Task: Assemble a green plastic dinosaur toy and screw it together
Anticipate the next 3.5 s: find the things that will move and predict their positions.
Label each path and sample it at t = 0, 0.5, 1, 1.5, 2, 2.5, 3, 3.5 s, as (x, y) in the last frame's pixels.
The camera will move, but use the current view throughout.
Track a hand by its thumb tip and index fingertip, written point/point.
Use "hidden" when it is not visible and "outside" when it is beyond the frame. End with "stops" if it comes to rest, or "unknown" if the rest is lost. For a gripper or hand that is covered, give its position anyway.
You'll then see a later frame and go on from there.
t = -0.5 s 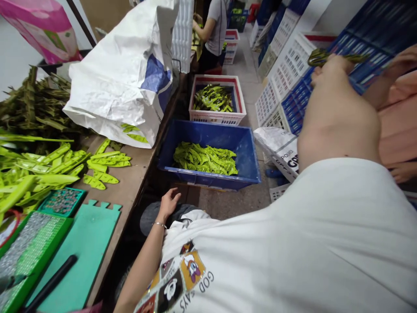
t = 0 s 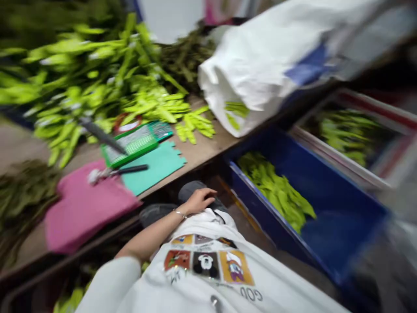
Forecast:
olive plastic toy spine piece: hidden (125, 209) (18, 222) (121, 185) (110, 190) (105, 187) (107, 183) (107, 183)
black-handled hammer with wrapped head: (119, 171) (119, 171) (119, 171) (119, 171) (125, 178) (114, 177) stops
left hand: (213, 199)/(217, 195) (137, 211)/(152, 181) (28, 223)/(30, 221) (132, 191)/(133, 188) (120, 179)/(125, 174) (105, 177)/(112, 171) (115, 177)/(110, 176) (101, 159)/(103, 156)

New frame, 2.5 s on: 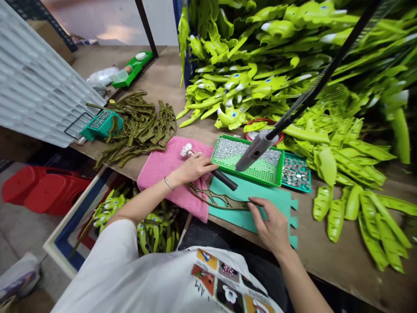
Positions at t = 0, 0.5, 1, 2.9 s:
left hand: (209, 167)/(216, 166) (212, 170)/(209, 165) (213, 141)/(216, 139) (165, 138)/(162, 128)
right hand: (250, 205)/(248, 200) (274, 184)/(273, 180) (284, 195)/(287, 189) (288, 221)/(283, 215)

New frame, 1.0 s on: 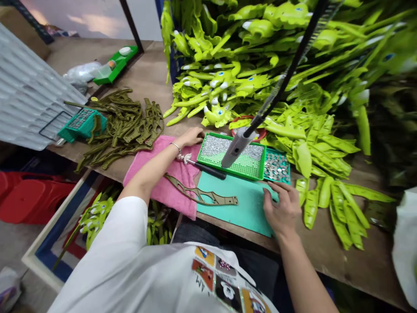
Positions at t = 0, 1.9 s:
left hand: (201, 140)/(203, 139) (151, 138)/(147, 128)
right hand: (265, 190)/(267, 184) (269, 214)/(264, 209)

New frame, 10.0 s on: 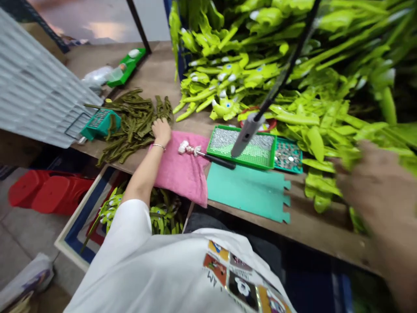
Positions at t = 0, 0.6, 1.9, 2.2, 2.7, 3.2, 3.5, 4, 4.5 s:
olive plastic toy spine piece: hidden (176, 150) (231, 181) (228, 188) (226, 185) (226, 184) (229, 185) (228, 186) (186, 153)
lime green dinosaur body half: hidden (270, 200) (276, 195) (269, 195) (268, 195) (266, 194) (266, 192) (262, 196) (216, 152)
left hand: (167, 126)/(164, 122) (180, 171)/(178, 160) (248, 190)/(253, 190) (247, 208)/(250, 192) (248, 201)/(252, 190) (246, 198)/(254, 187) (245, 200)/(256, 180) (237, 193)/(240, 177) (184, 160)/(192, 147)
right hand: (308, 166)/(328, 146) (237, 193)/(232, 182) (274, 205)/(272, 198) (269, 205)/(266, 204) (270, 203)/(267, 199) (268, 199)/(263, 193) (270, 199)/(263, 192) (264, 200)/(263, 194) (320, 211)/(328, 203)

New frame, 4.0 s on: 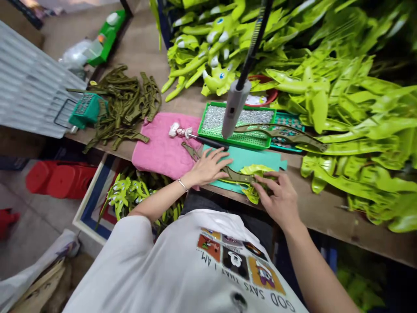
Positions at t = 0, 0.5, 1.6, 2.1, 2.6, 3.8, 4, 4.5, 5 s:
olive plastic toy spine piece: (218, 170) (170, 138) (174, 98) stops
lime green dinosaur body half: (253, 178) (201, 135) (202, 87) stops
olive plastic toy spine piece: (280, 132) (280, 132) (282, 127) (301, 148) (244, 169) (223, 171) stops
lime green dinosaur body half: hidden (401, 193) (287, 184) (290, 188) (280, 184) (263, 179) stops
left hand: (227, 176)/(231, 160) (170, 144)/(175, 130) (270, 132)/(283, 120) (273, 154)/(281, 146) (237, 179)/(251, 156) (230, 180)/(242, 167) (238, 182)/(250, 172) (239, 180)/(253, 172) (239, 180)/(253, 172)
right hand: (253, 182)/(252, 176) (308, 191)/(317, 184) (245, 185)/(239, 169) (353, 196)/outside (291, 181)/(294, 181) (259, 178)/(269, 168) (259, 178)/(267, 168) stops

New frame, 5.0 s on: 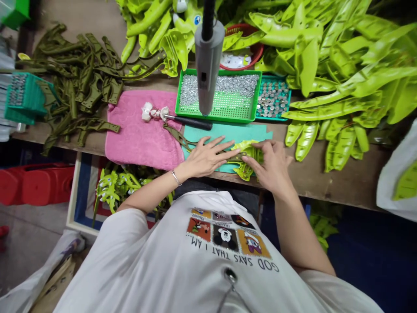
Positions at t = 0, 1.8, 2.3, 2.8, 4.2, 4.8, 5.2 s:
olive plastic toy spine piece: (210, 152) (128, 55) stops
olive plastic toy spine piece: hidden hidden hidden (161, 127) (217, 148) stops
left hand: (225, 161)/(239, 150) (109, 114)/(105, 109) (112, 106)/(106, 99) (205, 149)/(216, 141) (249, 157)/(259, 141) (251, 161)/(251, 152) (247, 161)/(244, 152)

